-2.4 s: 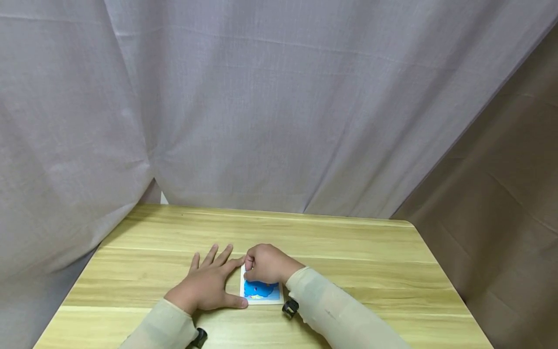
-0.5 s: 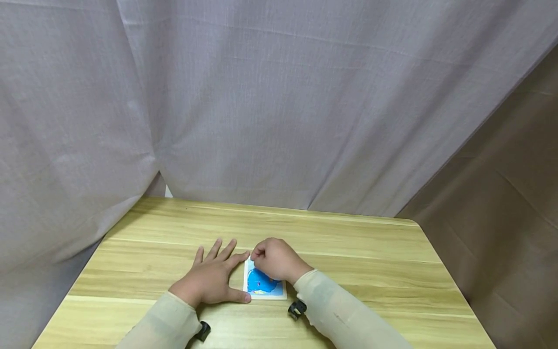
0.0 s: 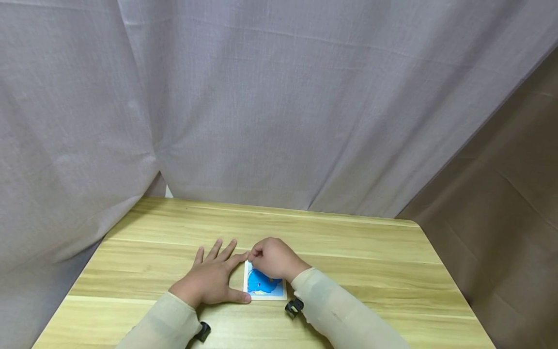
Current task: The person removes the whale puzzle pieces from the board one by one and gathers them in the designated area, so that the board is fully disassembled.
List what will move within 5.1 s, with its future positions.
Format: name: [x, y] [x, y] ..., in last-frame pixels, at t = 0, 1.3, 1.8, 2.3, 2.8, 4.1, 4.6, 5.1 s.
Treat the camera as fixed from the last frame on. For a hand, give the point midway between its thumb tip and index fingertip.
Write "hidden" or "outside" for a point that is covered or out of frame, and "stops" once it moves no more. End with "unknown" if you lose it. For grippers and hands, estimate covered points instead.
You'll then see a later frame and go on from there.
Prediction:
light blue corner puzzle piece: [252, 265] [252, 264] [252, 263] [254, 262] [255, 264] [279, 251] [294, 247] [307, 245]
right hand: [262, 260] [261, 265] [261, 265] [260, 262] [261, 262] [289, 244] [304, 241] [316, 239]

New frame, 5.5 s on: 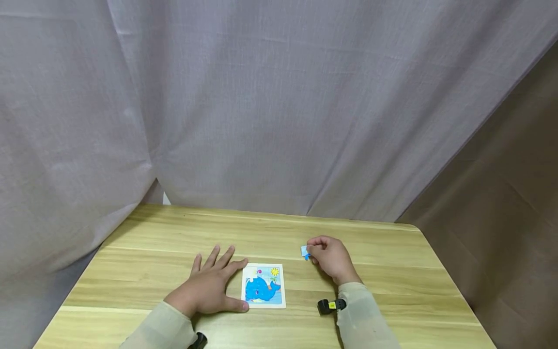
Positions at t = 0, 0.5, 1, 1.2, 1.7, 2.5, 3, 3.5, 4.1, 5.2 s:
right hand: [316, 246] [316, 246] [316, 246] [317, 242] [296, 241] [271, 268] stops

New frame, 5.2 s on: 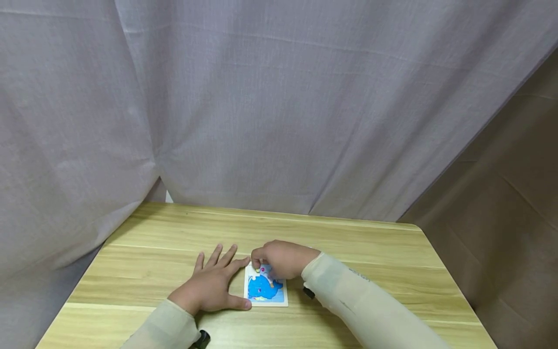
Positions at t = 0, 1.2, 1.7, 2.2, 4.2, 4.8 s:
puzzle piece with purple ball: [265, 269] [262, 276] [265, 269] [278, 253] [326, 250] [325, 250]
right hand: [273, 271] [274, 276] [272, 271] [285, 249] [337, 247] [336, 248]

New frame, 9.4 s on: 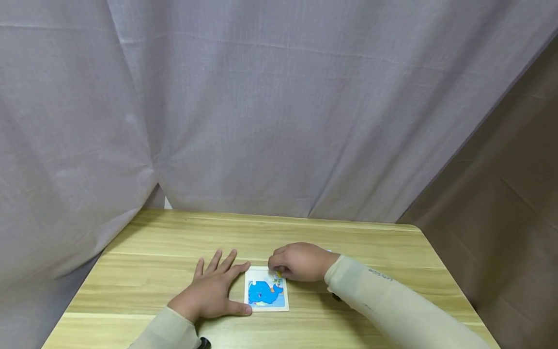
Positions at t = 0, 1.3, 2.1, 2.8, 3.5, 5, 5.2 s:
puzzle piece with yellow sun: [278, 276] [296, 260] [339, 243] [347, 253] stops
right hand: [286, 271] [306, 255] [347, 236] [354, 245] [355, 246] [297, 265] [290, 268]

